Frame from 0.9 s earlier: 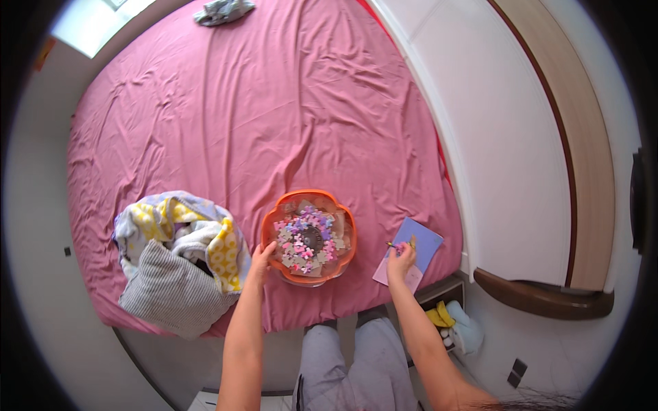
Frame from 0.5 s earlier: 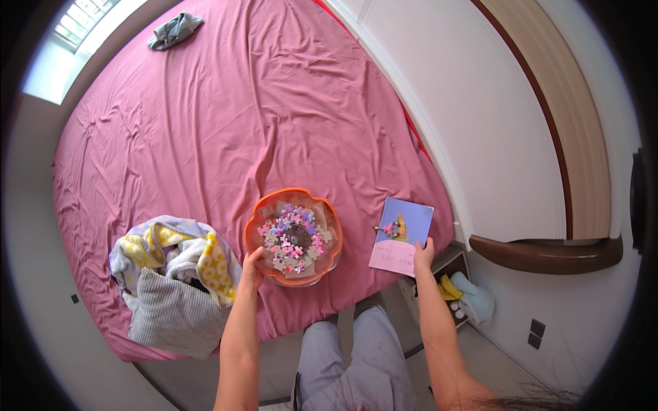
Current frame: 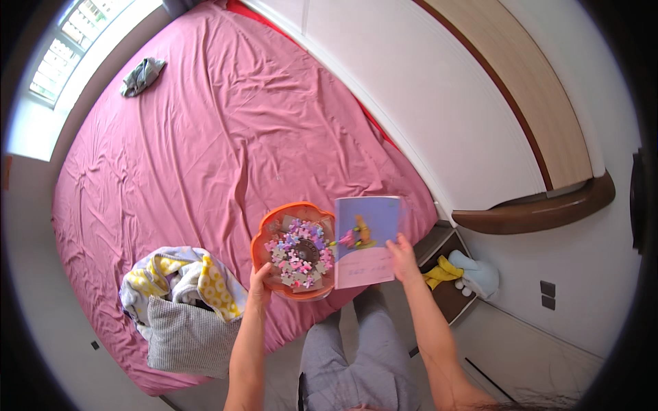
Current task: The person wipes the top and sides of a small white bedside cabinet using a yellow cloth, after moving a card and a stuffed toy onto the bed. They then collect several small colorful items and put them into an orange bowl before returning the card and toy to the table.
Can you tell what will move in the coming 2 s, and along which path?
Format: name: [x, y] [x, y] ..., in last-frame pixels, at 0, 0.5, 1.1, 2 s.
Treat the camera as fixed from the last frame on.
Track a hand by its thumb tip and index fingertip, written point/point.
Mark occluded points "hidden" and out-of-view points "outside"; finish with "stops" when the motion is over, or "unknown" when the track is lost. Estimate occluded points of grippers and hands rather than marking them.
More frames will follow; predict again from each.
orange bowl with colorful pieces: [298, 251] [342, 251] [390, 284] [442, 306]
purple and pink card: [367, 241] [383, 265] [399, 301] [443, 322]
yellow cloth: [443, 272] [443, 272] [443, 272] [450, 355]
left hand: [269, 264]/[269, 264] [325, 268]/[322, 258] [371, 298]/[370, 292] [436, 302]/[432, 293]
right hand: [388, 241]/[387, 233] [400, 271]/[403, 259] [431, 299]/[436, 290] [443, 359]/[442, 356]

